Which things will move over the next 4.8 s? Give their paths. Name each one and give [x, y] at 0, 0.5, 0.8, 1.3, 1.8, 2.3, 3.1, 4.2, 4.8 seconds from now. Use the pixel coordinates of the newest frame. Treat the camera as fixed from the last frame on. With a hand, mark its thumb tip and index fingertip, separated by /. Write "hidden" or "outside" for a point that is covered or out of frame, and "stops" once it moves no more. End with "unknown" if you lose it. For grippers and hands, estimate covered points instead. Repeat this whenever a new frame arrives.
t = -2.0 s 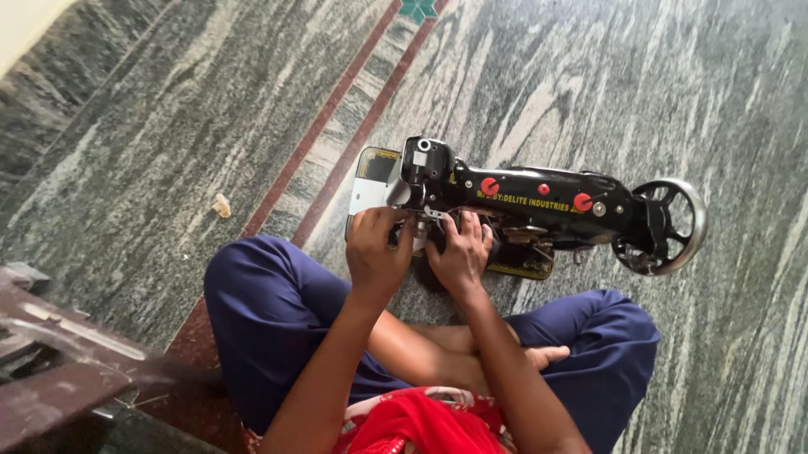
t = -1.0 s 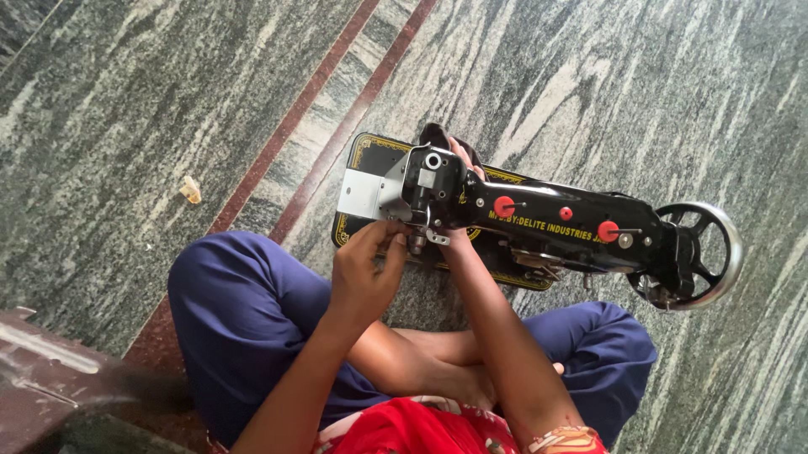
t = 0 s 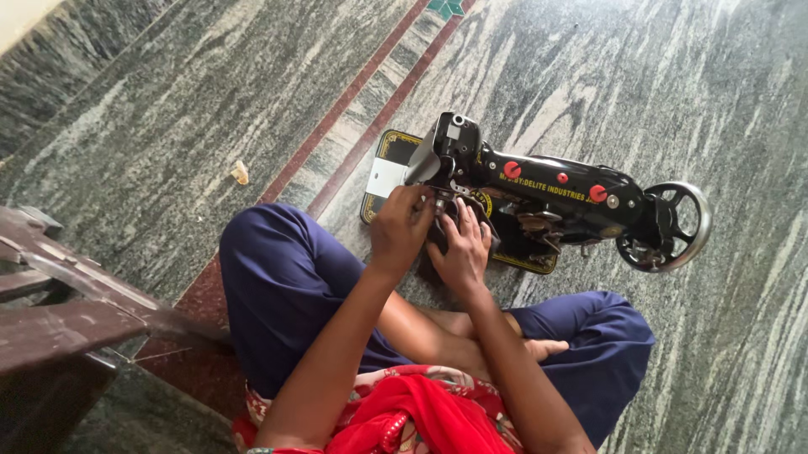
black cleaning cloth: [452, 230] [453, 237] [440, 125] [448, 231] [384, 214] [458, 232] [476, 189] [462, 227] [488, 143]
left hand: [430, 202]/[427, 191] [434, 197]/[428, 189] [434, 195]/[428, 191] [318, 179]/[303, 170] [325, 168]/[307, 157] [329, 163]/[326, 153] [346, 161]/[349, 154] [367, 172]/[371, 165] [375, 167]/[379, 162]
right hand: [431, 244]/[444, 213] [428, 208]/[437, 195] [429, 176]/[436, 163] [432, 228]/[447, 207] [371, 240]/[369, 200] [441, 233]/[440, 205] [471, 158]/[491, 137] [459, 185]/[471, 174] [467, 166]/[481, 151]

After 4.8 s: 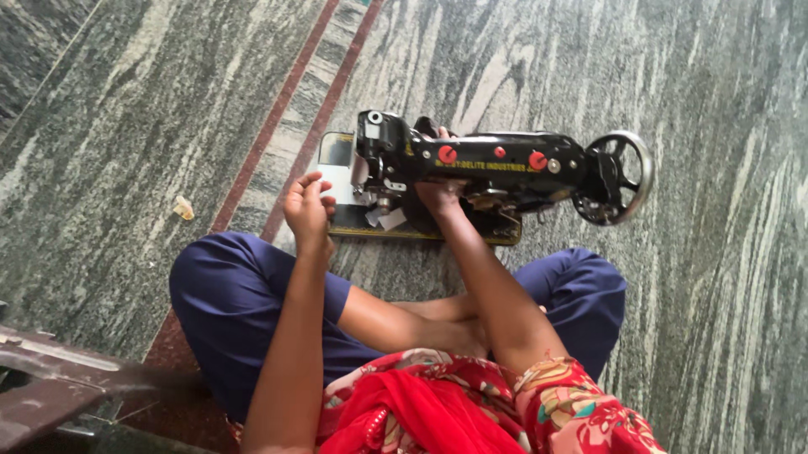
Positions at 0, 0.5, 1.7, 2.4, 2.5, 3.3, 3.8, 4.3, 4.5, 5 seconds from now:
black cleaning cloth: [427, 130] [420, 245] [585, 176] [574, 227] [623, 172] [461, 143] [271, 93] [324, 191] [329, 189] [433, 214]
left hand: [316, 183]/[319, 176] [304, 198]/[306, 192] [317, 186]/[318, 179] [330, 192]/[333, 182] [330, 193]/[332, 183] [318, 182]/[317, 176] [296, 190]/[288, 185] [217, 203]/[218, 191] [237, 182]/[232, 174] [267, 173]/[263, 166]
right hand: [412, 157]/[422, 139] [408, 254]/[411, 226] [573, 141]/[592, 136] [576, 190]/[589, 174] [643, 141]/[655, 126] [444, 152]/[437, 128] [294, 90]/[270, 35] [319, 228]/[299, 199] [315, 241]/[303, 202] [416, 232]/[418, 206]

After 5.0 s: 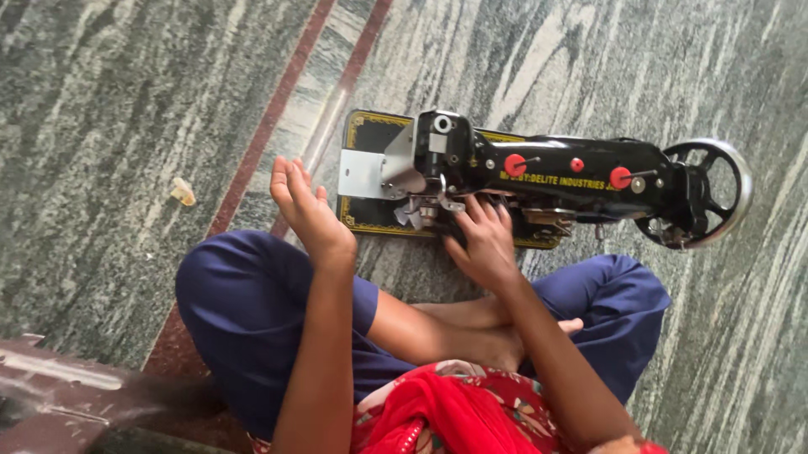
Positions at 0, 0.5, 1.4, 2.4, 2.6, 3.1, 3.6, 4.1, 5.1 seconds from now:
black cleaning cloth: [470, 224] [491, 124] [545, 265] [615, 296] [685, 275] [615, 200] [554, 245] [533, 282] [542, 199]
left hand: [289, 174]/[283, 161] [298, 175]/[282, 168] [298, 186]/[287, 177] [328, 182]/[324, 175] [346, 186]/[338, 180] [353, 181]/[344, 176] [356, 193]/[346, 189] [362, 192]/[346, 183] [592, 70]/[563, 59]
right hand: [449, 243]/[454, 214] [456, 146]/[466, 117] [534, 288]/[550, 274] [621, 307]/[635, 282] [692, 308]/[736, 280] [569, 218]/[629, 179] [533, 272]/[563, 248] [512, 308]/[537, 283] [521, 216]/[557, 178]

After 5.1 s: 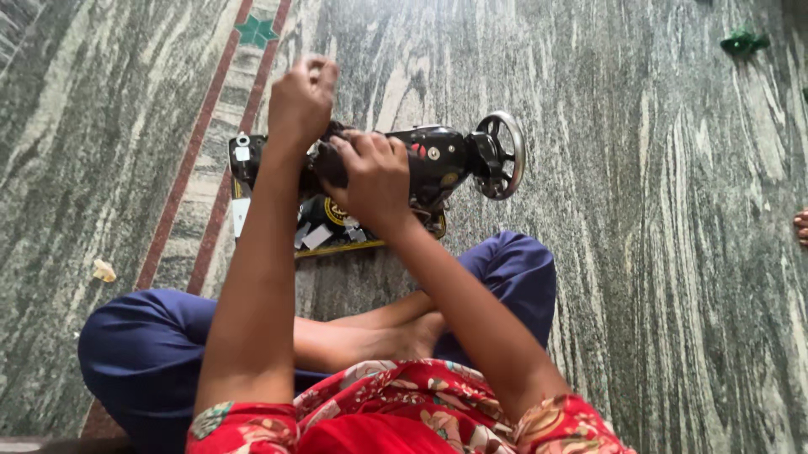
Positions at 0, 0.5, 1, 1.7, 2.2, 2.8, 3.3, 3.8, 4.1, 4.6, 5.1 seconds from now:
black cleaning cloth: [333, 161] [357, 179] [347, 185] [343, 173] [377, 104] [430, 136] [428, 144] [422, 142] [444, 200] [493, 162] [495, 164]
left hand: [333, 64]/[324, 66] [318, 80]/[318, 85] [297, 71]/[319, 79] [316, 63]/[320, 88] [318, 67]/[332, 96] [323, 77]/[330, 96] [317, 74]/[329, 92] [312, 74]/[322, 91] [312, 73]/[322, 90] [311, 71]/[322, 87] [305, 68]/[317, 83]
right hand: [324, 179]/[336, 142] [333, 183]/[343, 153] [346, 187]/[345, 161] [346, 183]/[347, 155] [378, 91]/[395, 74] [407, 123]/[426, 128] [427, 140]/[444, 126] [419, 134]/[434, 122] [445, 198]/[458, 182] [489, 142]/[514, 139] [496, 146]/[514, 149]

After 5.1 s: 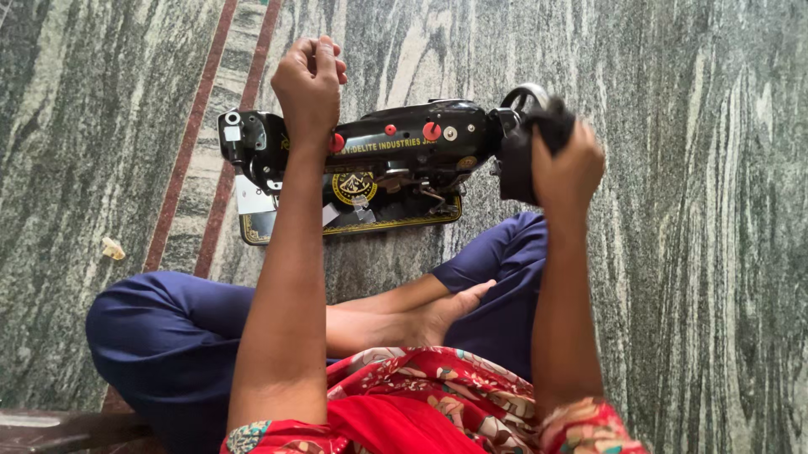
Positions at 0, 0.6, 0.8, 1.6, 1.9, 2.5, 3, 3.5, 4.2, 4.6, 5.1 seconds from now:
black cleaning cloth: [533, 149] [549, 149] [528, 195] [542, 142] [566, 119] [531, 194] [525, 111] [504, 112] [575, 120] [510, 107] [545, 182]
left hand: [325, 38]/[339, 55] [329, 33]/[340, 52] [329, 34]/[340, 50] [327, 34]/[337, 51] [320, 30]/[330, 48] [313, 32]/[323, 47] [323, 34]/[331, 49] [324, 33]/[331, 47] [330, 32]/[337, 51] stops
right hand: [536, 128]/[556, 132] [549, 105]/[544, 100] [543, 139]/[530, 139] [553, 99]/[530, 102] [567, 113]/[552, 112] [538, 158]/[525, 160] [525, 98]/[529, 84] [537, 108]/[519, 99] [565, 140]/[592, 106] [534, 131]/[536, 113] [550, 167]/[541, 151]

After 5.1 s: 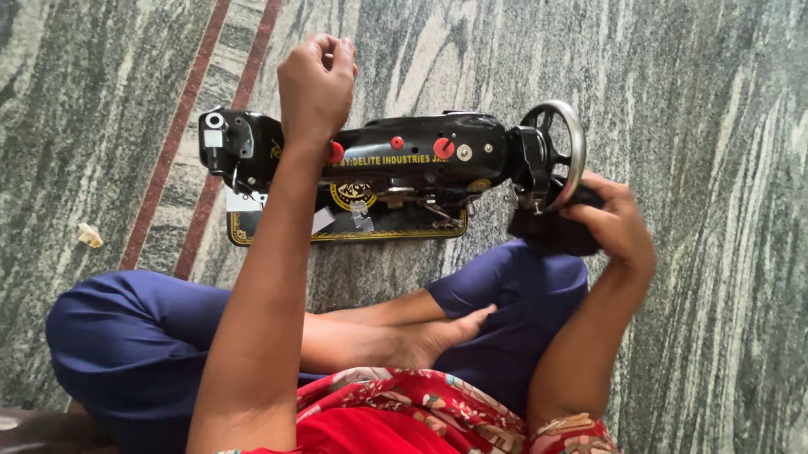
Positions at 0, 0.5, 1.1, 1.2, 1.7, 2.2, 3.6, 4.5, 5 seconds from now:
black cleaning cloth: [558, 224] [540, 108] [557, 222] [562, 219] [522, 125] [512, 200] [487, 226] [387, 222] hidden
left hand: [346, 40]/[350, 59] [349, 39]/[356, 56] [347, 41]/[350, 61] [349, 43]/[352, 62] [350, 42]/[356, 60] [341, 36]/[346, 58] [354, 38]/[355, 53] [337, 29]/[340, 44] [336, 29]/[342, 47]
right hand: [566, 209]/[558, 190] [558, 123]/[568, 121] [557, 205]/[557, 189] [569, 198]/[572, 168] [553, 128]/[549, 123] [540, 168]/[530, 166] [475, 230]/[484, 208] [340, 225]/[337, 192] [322, 163]/[331, 145]

